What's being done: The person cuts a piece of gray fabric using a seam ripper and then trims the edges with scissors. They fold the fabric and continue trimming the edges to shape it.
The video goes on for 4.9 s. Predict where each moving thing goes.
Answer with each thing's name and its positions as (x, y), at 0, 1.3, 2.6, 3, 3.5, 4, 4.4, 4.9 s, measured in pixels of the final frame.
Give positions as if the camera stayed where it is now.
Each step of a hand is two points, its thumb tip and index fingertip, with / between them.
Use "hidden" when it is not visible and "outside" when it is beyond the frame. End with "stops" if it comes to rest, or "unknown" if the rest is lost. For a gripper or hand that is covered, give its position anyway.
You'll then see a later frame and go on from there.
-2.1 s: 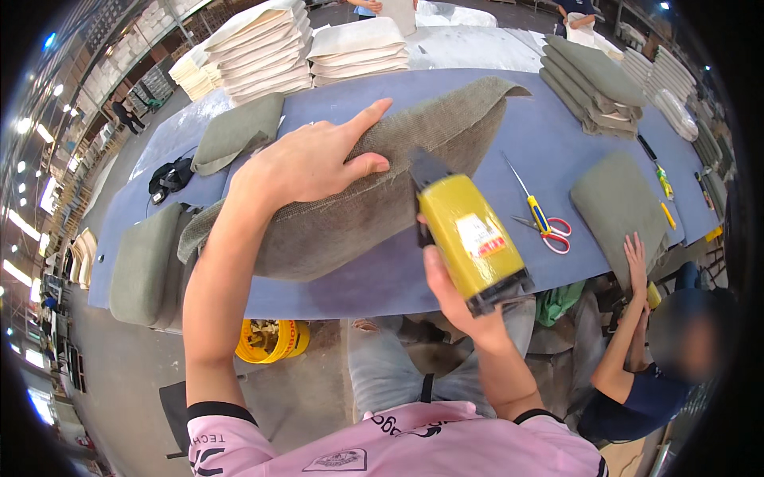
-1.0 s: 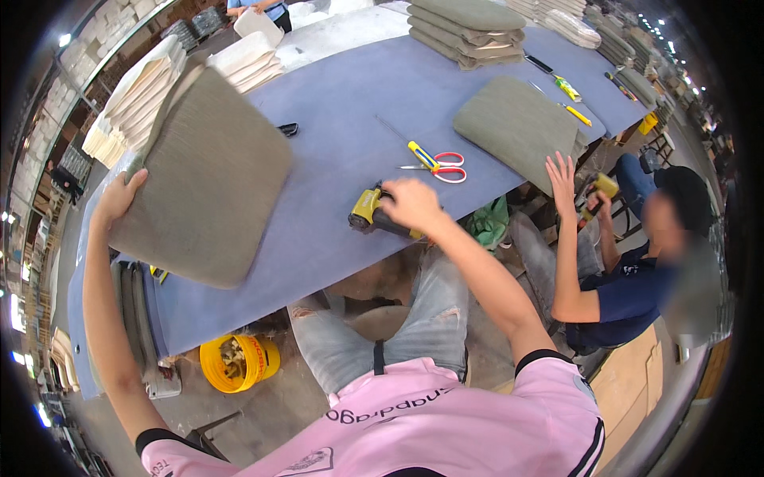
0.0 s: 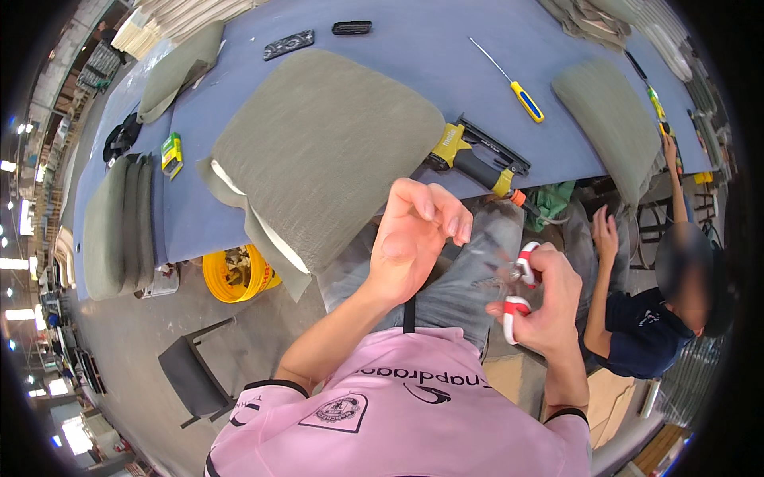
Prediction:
red and white scissors: (516, 284) (461, 277) (511, 298) (513, 292) (541, 295) (545, 304) stops
left hand: (373, 247)/(425, 214) (372, 246)/(399, 214) (439, 307)/(439, 218) (445, 298)/(433, 211) (468, 280)/(456, 259) (463, 292)/(459, 274) (466, 300)/(459, 271) (468, 289)/(458, 265)
right hand: (484, 305)/(524, 267) (453, 309)/(484, 271) (505, 319)/(533, 283) (513, 315)/(535, 281) (538, 311)/(564, 281) (540, 325)/(571, 287) (551, 321)/(578, 285) (544, 325)/(569, 289)

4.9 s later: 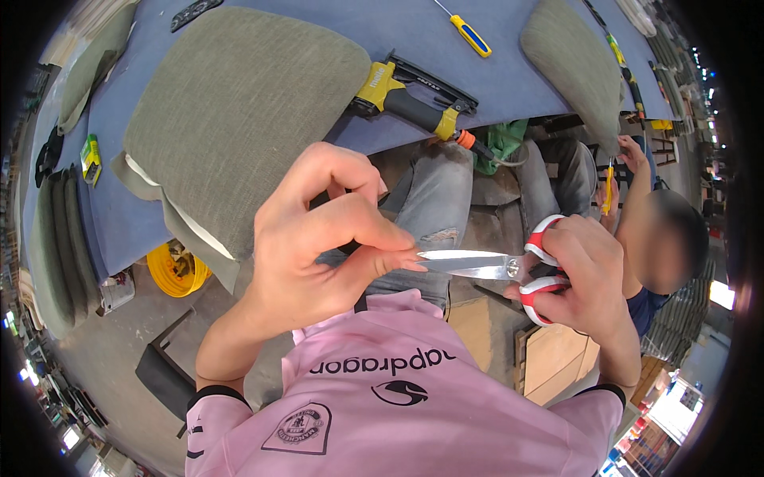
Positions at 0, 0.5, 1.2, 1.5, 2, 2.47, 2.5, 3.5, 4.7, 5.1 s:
gray fabric-covered seat cushion: (236, 124) (236, 124) (236, 124) (236, 124) (236, 124) (236, 124) (236, 124) (236, 124) (235, 119) (214, 131)
red and white scissors: (513, 267) (512, 267) (494, 260) (481, 264) (484, 276) (485, 272) (485, 272) (512, 250) (437, 250) (462, 199)
left hand: (413, 268)/(396, 241) (417, 275)/(403, 246) (362, 248)/(342, 212) (350, 280)/(347, 212) (380, 296)/(345, 221) (380, 294)/(349, 221) (379, 293)/(349, 220) (247, 174)/(331, 119) (170, 187)/(152, 151) (128, 126)/(125, 116)
right hand: (514, 292)/(543, 250) (518, 291)/(549, 245) (482, 286)/(520, 243) (472, 287)/(512, 246) (489, 292)/(518, 246) (493, 296)/(523, 238) (493, 295)/(524, 239) (487, 288)/(527, 238) (433, 267)/(447, 241) (467, 222)/(478, 195)

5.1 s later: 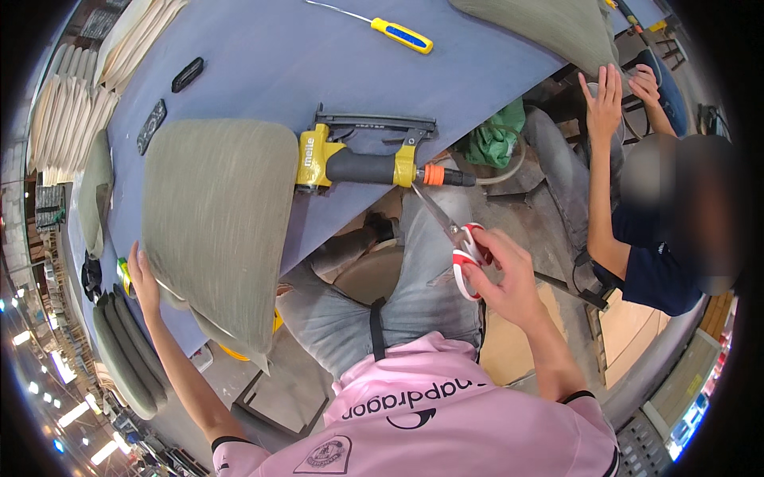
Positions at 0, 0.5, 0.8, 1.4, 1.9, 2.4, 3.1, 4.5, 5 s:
gray fabric-covered seat cushion: (221, 221) (228, 219) (252, 234) (219, 225) (199, 216) (22, 260) (67, 328) (116, 396) (130, 400)
red and white scissors: (458, 238) (412, 76) (412, 76) (503, 126) (427, 295) (576, 270) hidden (79, 399) (103, 420)
left hand: (141, 253)/(137, 242) (144, 259)/(143, 257) (206, 341)/(196, 338) (271, 287)/(250, 253) (346, 184)/(333, 177) unknown
right hand: (465, 268)/(471, 234) (396, 142)/(403, 94) (380, 154)/(381, 107) (497, 152)/(491, 127) (427, 319)/(423, 290) (536, 283)/(542, 235) unknown

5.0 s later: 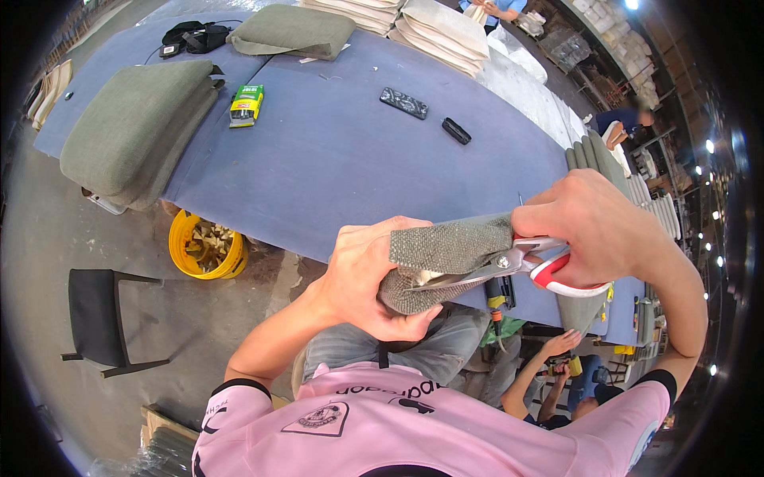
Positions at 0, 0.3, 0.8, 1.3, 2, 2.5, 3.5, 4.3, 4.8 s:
gray fabric-covered seat cushion: (439, 256) (444, 255) (464, 200) (472, 205) (406, 166) (420, 222) (407, 272) stops
red and white scissors: (507, 262) (511, 253) (556, 212) (545, 254) (591, 237) (604, 160) (480, 319) (483, 312) (494, 333)
left hand: (432, 299)/(432, 241) (435, 299)/(437, 232) (431, 217)/(423, 174) (394, 227)/(385, 179) (280, 77)/(285, 59) (308, 185)/(263, 150) (386, 294)/(370, 323) (388, 298)/(345, 306) (378, 301)/(352, 323)
right hand: (537, 267)/(538, 239) (537, 259)/(543, 235) (563, 239)/(570, 210) (539, 242)/(526, 232) (589, 229)/(574, 217) (610, 126)/(585, 116) (482, 376)/(522, 331) (477, 357)/(529, 323) (491, 379)/(521, 347)

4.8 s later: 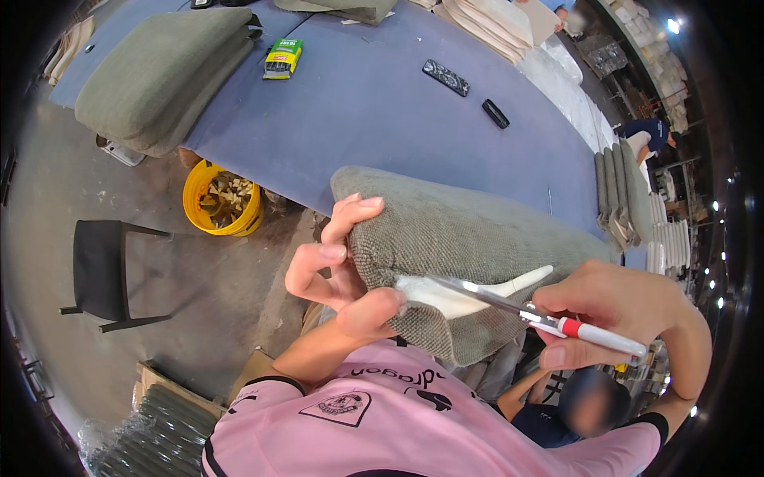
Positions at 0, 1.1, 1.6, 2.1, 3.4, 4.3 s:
gray fabric-covered seat cushion: (460, 248) (437, 233) (462, 243) (463, 245) (463, 252) (489, 243)
red and white scissors: (543, 320) (466, 300) (500, 308) (483, 312) (483, 324) (637, 323)
left hand: (425, 272)/(400, 295) (415, 278)/(382, 305) (443, 279)/(386, 291) (420, 284)/(376, 296) (425, 295)/(385, 305) (413, 233)/(310, 220)
right hand: (539, 367)/(564, 338) (475, 363)/(523, 329) (512, 344)/(536, 325) (487, 362)/(527, 338) (486, 369)/(529, 350) (631, 340)/(596, 326)

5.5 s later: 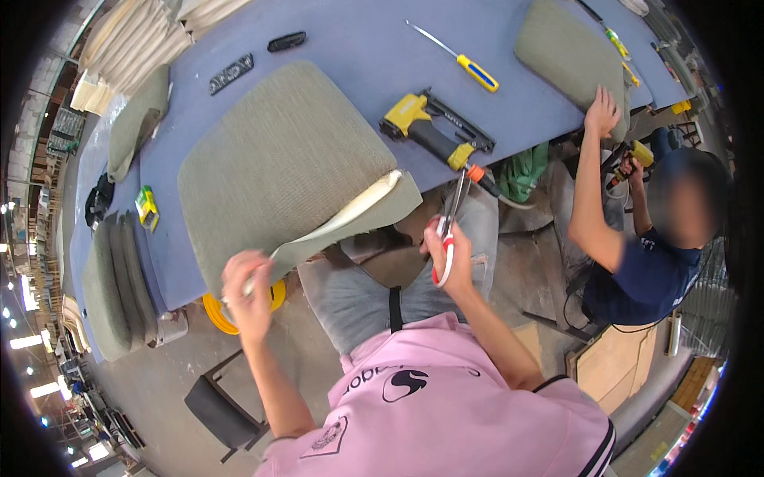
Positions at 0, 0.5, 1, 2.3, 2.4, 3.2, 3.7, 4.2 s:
gray fabric-covered seat cushion: (286, 173) (283, 170) (300, 203) (298, 189) (297, 188) (298, 188) (299, 187) (299, 166)
red and white scissors: (449, 227) (409, 269) (404, 259) (397, 234) (397, 234) (398, 235) (398, 233) (430, 257)
left hand: (265, 269)/(268, 264) (382, 186)/(397, 185) (388, 180)/(390, 183) (396, 177)/(396, 182) (396, 178)/(397, 183) (403, 180)/(403, 178) (405, 185)/(405, 182) (416, 175)/(423, 170)
right hand: (419, 233)/(428, 232) (395, 286)/(411, 286) (394, 275)/(415, 279) (389, 242)/(397, 264) (390, 240)/(396, 264) (389, 243)/(401, 264) (388, 242)/(397, 264) (420, 271)/(430, 282)

